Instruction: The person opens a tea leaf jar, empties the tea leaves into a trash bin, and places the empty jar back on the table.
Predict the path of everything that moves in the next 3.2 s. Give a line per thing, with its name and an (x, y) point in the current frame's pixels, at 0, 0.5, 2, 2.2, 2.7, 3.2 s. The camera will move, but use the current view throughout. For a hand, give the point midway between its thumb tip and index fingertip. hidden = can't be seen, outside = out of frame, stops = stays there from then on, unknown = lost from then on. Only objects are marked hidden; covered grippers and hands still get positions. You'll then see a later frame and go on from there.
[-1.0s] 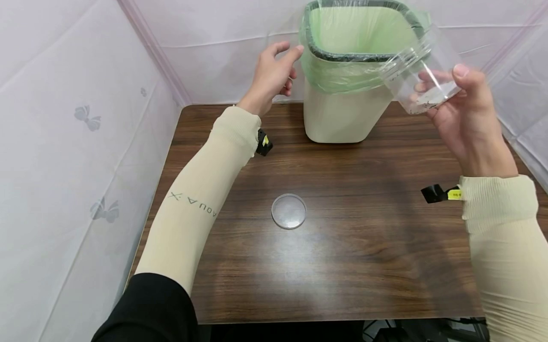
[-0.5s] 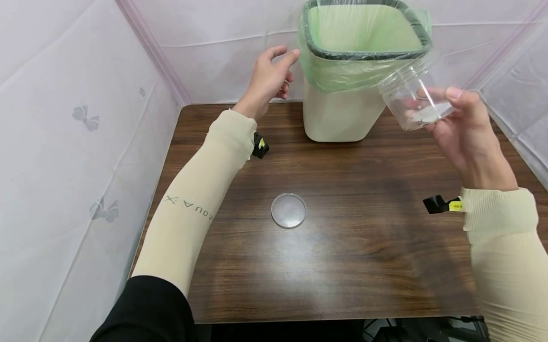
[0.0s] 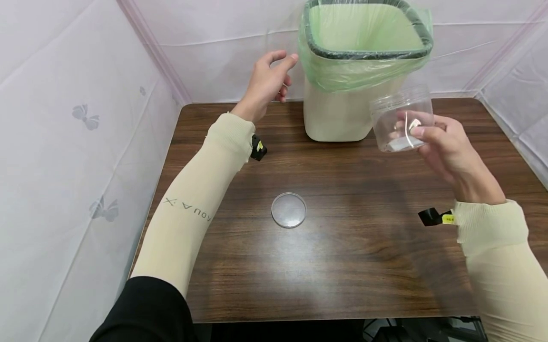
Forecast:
clear plastic jar: (402, 120) (383, 142) (368, 167) (365, 171) (356, 180) hidden
left hand: (287, 52) (284, 54) (287, 64) (287, 66) (287, 69) unknown
right hand: (400, 122) (381, 146) (366, 174) (364, 179) (353, 184) unknown

